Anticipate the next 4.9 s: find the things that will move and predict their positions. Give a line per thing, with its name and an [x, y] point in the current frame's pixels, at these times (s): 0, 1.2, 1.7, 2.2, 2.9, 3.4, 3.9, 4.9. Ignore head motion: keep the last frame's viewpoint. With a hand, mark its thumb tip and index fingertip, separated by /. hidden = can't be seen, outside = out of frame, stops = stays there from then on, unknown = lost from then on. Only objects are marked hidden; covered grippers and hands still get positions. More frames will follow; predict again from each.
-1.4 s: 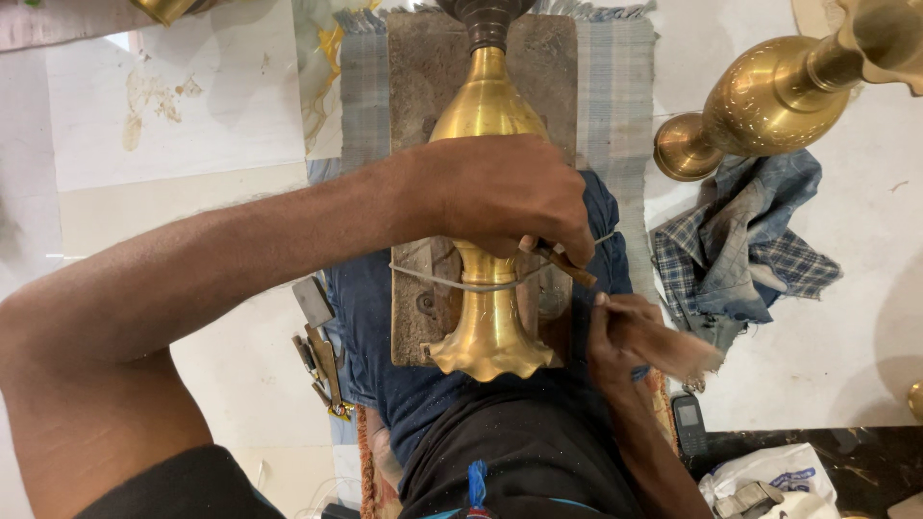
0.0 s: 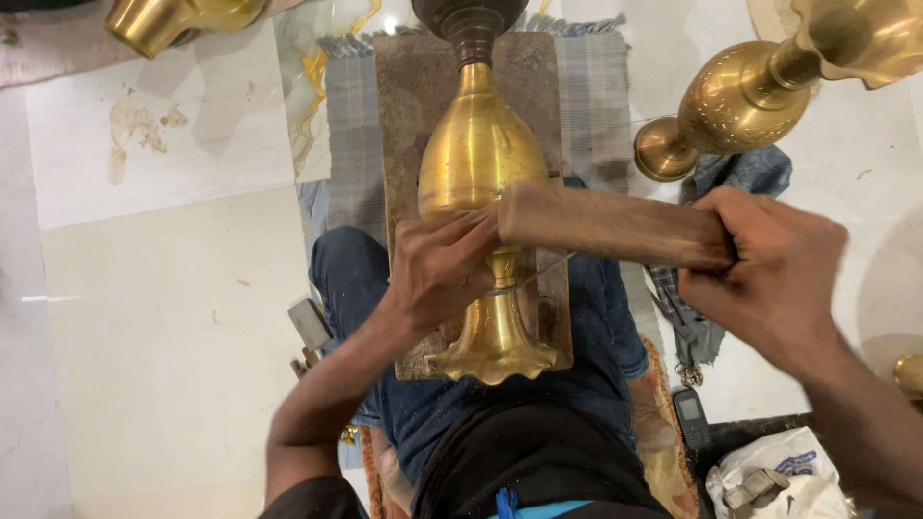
wooden mallet stick: [635, 231] [574, 207] [534, 254] [610, 207] [610, 282] [689, 313] [626, 233] [584, 198]
small metal chisel: hidden hidden hidden [426, 188] [547, 234] [544, 241] hidden hidden
left hand: [493, 236]/[503, 229] [462, 243]/[470, 220] [506, 247]/[502, 236] [453, 202]/[439, 171] [507, 225]/[567, 223] [508, 227]/[564, 227] [484, 226]/[541, 202] [455, 229]/[463, 217]
right hand: [685, 271]/[698, 238] [619, 246]/[604, 189] [587, 238]/[595, 216] [565, 252]/[578, 248] [593, 319]/[612, 312] [615, 302]/[630, 297] [642, 275]/[648, 259] [634, 235]/[634, 195]

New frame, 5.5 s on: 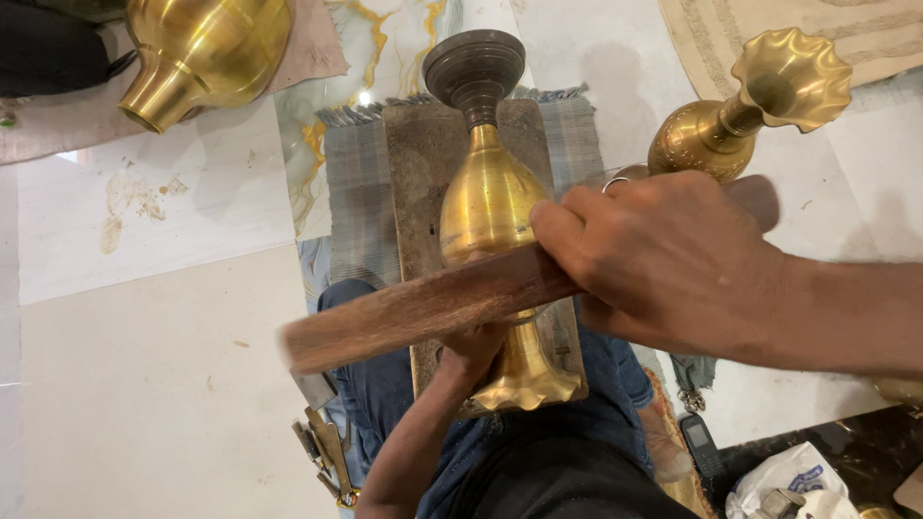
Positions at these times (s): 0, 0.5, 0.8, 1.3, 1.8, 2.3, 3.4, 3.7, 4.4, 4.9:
wooden mallet stick: [526, 277] [580, 245] [563, 238] [564, 245] [534, 252] [600, 265] [639, 303] [656, 340] [690, 320] [645, 274]
small metal chisel: hidden hidden hidden hidden hidden [509, 234] [558, 273] [559, 283] [564, 262] [546, 247]
left hand: [504, 287]/[499, 274] [494, 271]/[496, 259] [487, 274]/[490, 274] [495, 279]/[493, 271] [498, 275]/[502, 274] [512, 249]/[522, 213] [526, 265]/[577, 260] [531, 273]/[563, 271] [534, 255]/[573, 253] [524, 260]/[565, 240]
right hand: [593, 267]/[599, 235] [626, 264]/[617, 216] [625, 258]/[617, 213] [613, 253]/[603, 204] [594, 255]/[587, 215] [559, 313]/[569, 304] [630, 338]/[652, 321] [614, 334]/[632, 327] [616, 337]/[626, 332] [650, 311]/[658, 288]

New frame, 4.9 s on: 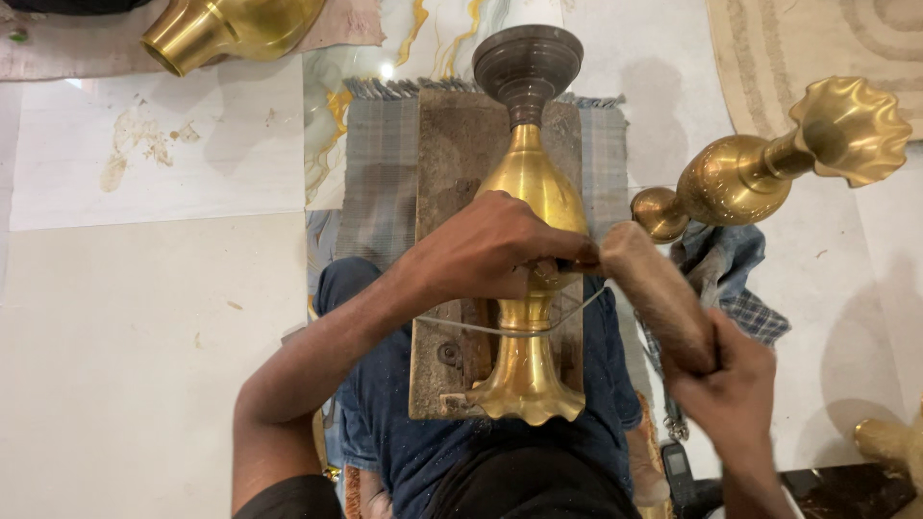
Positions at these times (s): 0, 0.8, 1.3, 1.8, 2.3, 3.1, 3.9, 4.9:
wooden mallet stick: [666, 306] [650, 230] [575, 229] [646, 321] [688, 377] [651, 313] [657, 244] [625, 250]
small metal chisel: [574, 264] [508, 266] [532, 280] [556, 295] [582, 310] [570, 256] [543, 246] hidden
left hand: [549, 273]/[596, 260] [511, 264]/[526, 236] [508, 272]/[525, 258] [521, 275]/[566, 268] [549, 272]/[597, 291] [553, 274]/[594, 241] [525, 261]/[543, 246] [492, 272]/[498, 255]
right hand: [665, 343]/[677, 322] [699, 271]/[702, 243] [655, 277]/[649, 239] [661, 324]/[682, 292] [642, 352]/[660, 346] [608, 352]/[626, 347] [699, 314]/[707, 270] [665, 276]/[669, 238]

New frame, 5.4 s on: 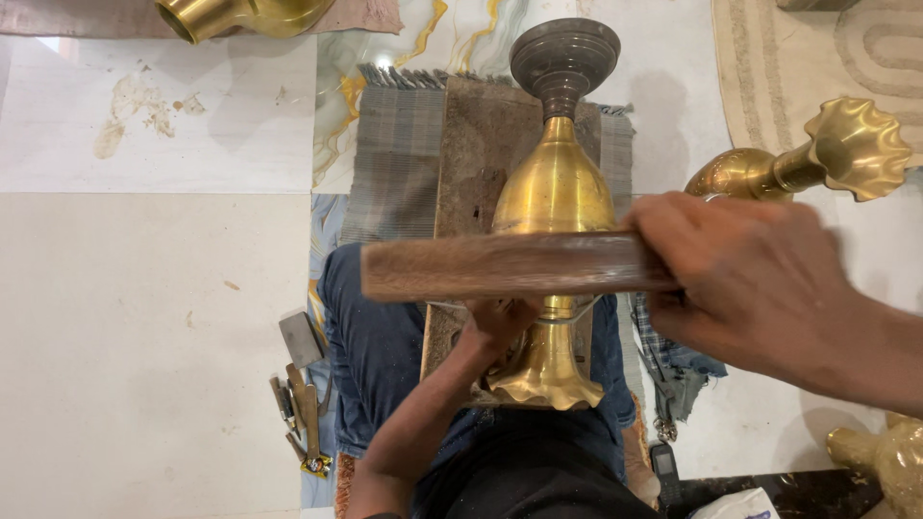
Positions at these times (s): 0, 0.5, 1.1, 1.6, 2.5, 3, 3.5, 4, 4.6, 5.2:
wooden mallet stick: [580, 264] [665, 286] [697, 361] [651, 314] [641, 249] [588, 248] [649, 253] [598, 278] [643, 287] [651, 286]
small metal chisel: hidden hidden [596, 306] [564, 244] hidden hidden hidden hidden hidden hidden
left hand: [539, 258]/[541, 262] [561, 260]/[558, 261] [568, 298]/[605, 286] [550, 264]/[576, 229] [533, 259]/[551, 250] [530, 262]/[543, 256] [517, 262]/[523, 268] [552, 275]/[543, 253] [555, 288]/[549, 258] [514, 239]/[513, 235]
right hand: [661, 274]/[661, 233] [713, 319]/[713, 276] [676, 340]/[698, 323] [622, 350]/[645, 335] [695, 286]/[693, 235] [677, 283]/[677, 240] [665, 278]/[679, 239] [651, 300]/[660, 254] [662, 316]/[674, 267] [686, 325]/[692, 285]

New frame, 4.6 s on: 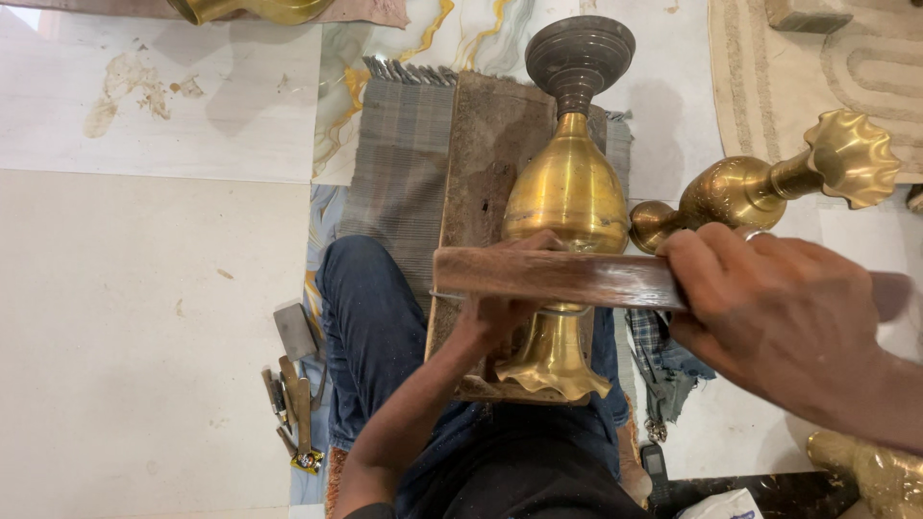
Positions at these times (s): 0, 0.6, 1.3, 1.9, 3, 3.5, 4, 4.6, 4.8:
wooden mallet stick: [656, 283] [665, 282] [645, 326] [646, 316] [661, 285] [648, 292] [591, 254] [629, 272] [635, 277]
small metal chisel: hidden hidden [584, 237] [619, 268] hidden hidden hidden hidden hidden
left hand: [569, 283]/[564, 252] [529, 233]/[528, 228] [577, 259]/[601, 222] [585, 249]/[641, 253] [562, 274]/[553, 272] [561, 264]/[547, 261] [533, 268]/[534, 261] [555, 263]/[558, 256] [548, 267]/[561, 240]
right hand: [674, 312]/[689, 264] [698, 321]/[706, 281] [607, 368]/[618, 357] [616, 359]/[634, 348] [735, 328]/[731, 297] [698, 322]/[704, 270] [678, 291]/[664, 237] [686, 301]/[681, 256] [692, 306]/[696, 264]

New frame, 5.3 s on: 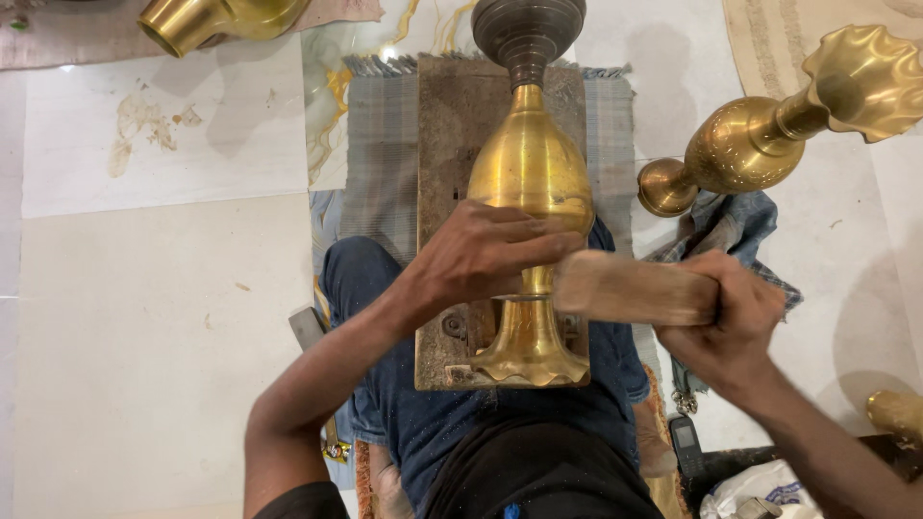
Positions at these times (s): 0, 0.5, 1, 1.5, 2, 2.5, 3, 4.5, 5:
wooden mallet stick: [646, 293] [648, 288] [630, 306] [663, 309] [639, 274] [627, 251] [632, 263] [644, 295] [700, 362]
small metal chisel: hidden [586, 249] [601, 262] [601, 263] hidden hidden hidden [596, 264] [602, 276]
left hand: [544, 262]/[560, 243] [536, 238]/[589, 238] [568, 237]/[621, 246] [562, 230]/[605, 254] [522, 245]/[546, 235] [521, 256]/[526, 245] [521, 253]/[526, 259] [546, 240]/[604, 251] [563, 249]/[608, 260]
right hand: [659, 294]/[683, 270] [635, 328]/[652, 325] [597, 348]/[613, 343] [639, 326]/[662, 331] [700, 323]/[714, 295] [689, 302]/[701, 259] [707, 304]/[710, 273] [603, 326]/[614, 320] [646, 332]/[648, 343]

